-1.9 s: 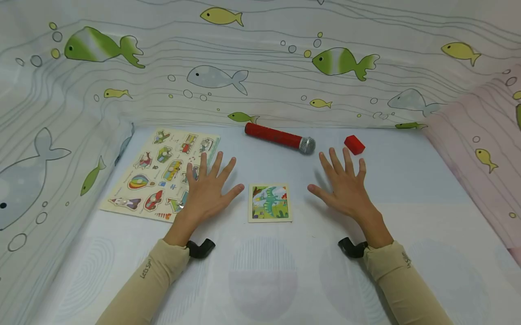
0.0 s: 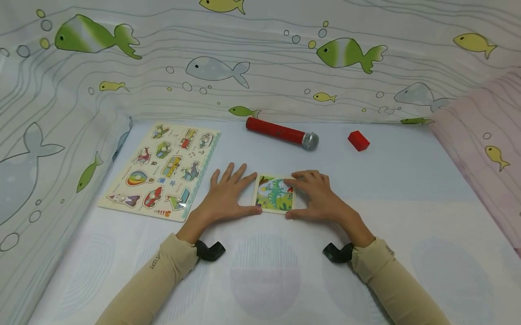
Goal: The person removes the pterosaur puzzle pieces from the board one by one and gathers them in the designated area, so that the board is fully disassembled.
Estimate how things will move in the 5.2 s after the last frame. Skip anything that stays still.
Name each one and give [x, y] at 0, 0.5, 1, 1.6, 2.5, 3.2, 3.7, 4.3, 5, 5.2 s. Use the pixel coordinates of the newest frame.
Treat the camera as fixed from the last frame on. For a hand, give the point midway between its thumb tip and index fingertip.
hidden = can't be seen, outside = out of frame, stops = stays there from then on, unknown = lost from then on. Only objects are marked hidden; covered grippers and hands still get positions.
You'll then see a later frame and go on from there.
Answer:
green and brown corner puzzle piece: [265, 181] [270, 175] [277, 173] stops
left hand: [254, 191] [251, 185] [257, 196] [263, 202] stops
right hand: [280, 198] [280, 198] [281, 196] [282, 186] [275, 179] stops

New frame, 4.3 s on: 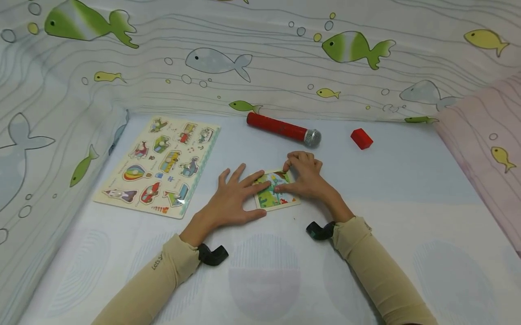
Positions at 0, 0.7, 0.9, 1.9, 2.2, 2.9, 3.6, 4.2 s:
right hand: [276, 181] [275, 178] [275, 178] [271, 177] [270, 178] [269, 178] [269, 177] [268, 172]

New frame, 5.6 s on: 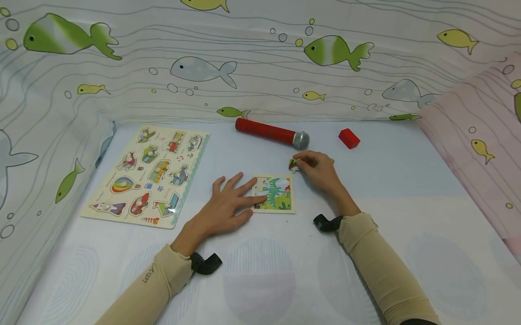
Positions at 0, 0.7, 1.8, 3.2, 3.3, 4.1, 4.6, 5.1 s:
right hand: [292, 161] [292, 166] [294, 159] [268, 184] stops

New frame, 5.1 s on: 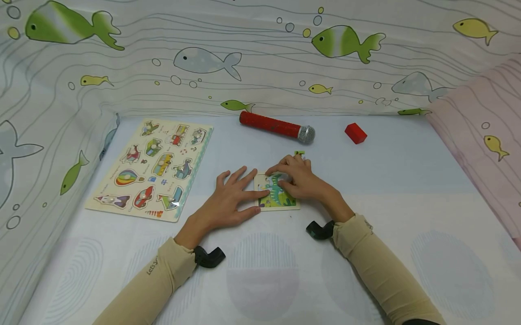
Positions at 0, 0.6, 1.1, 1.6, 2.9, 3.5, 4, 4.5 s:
pale blue and green edge puzzle piece: [275, 180] [275, 180] [275, 180] [277, 180] [277, 176] [309, 157] [322, 156] [322, 156]
right hand: [268, 179] [268, 181] [268, 178] [273, 177] [274, 175] [308, 153] [322, 151] [322, 154]

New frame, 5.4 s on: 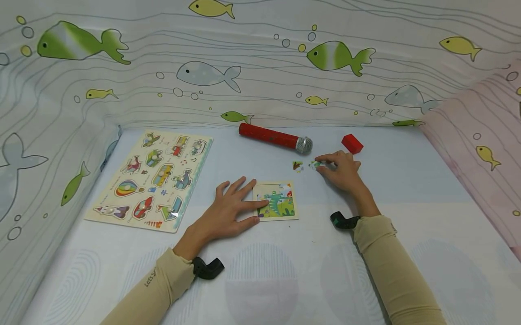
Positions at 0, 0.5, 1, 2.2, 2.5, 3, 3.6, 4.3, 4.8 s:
pale blue corner puzzle piece with red spot: [287, 190] [287, 190] [287, 190] [287, 190] [287, 190] [287, 190] [286, 188] [286, 186] [312, 168]
right hand: [314, 164] [314, 164] [314, 164] [278, 194] [278, 195] [278, 196] [279, 188] [281, 183] [309, 164]

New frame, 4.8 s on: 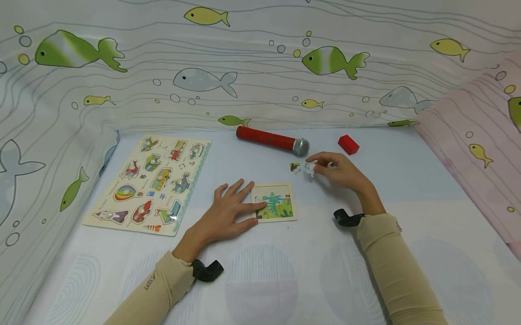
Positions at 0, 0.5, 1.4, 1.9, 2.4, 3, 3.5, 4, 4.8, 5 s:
pale blue corner puzzle piece with red spot: [309, 169] [326, 166] [332, 164] stops
right hand: [306, 166] [323, 161] [329, 163] [329, 164] [329, 164] [319, 160] [286, 177] [264, 198] stops

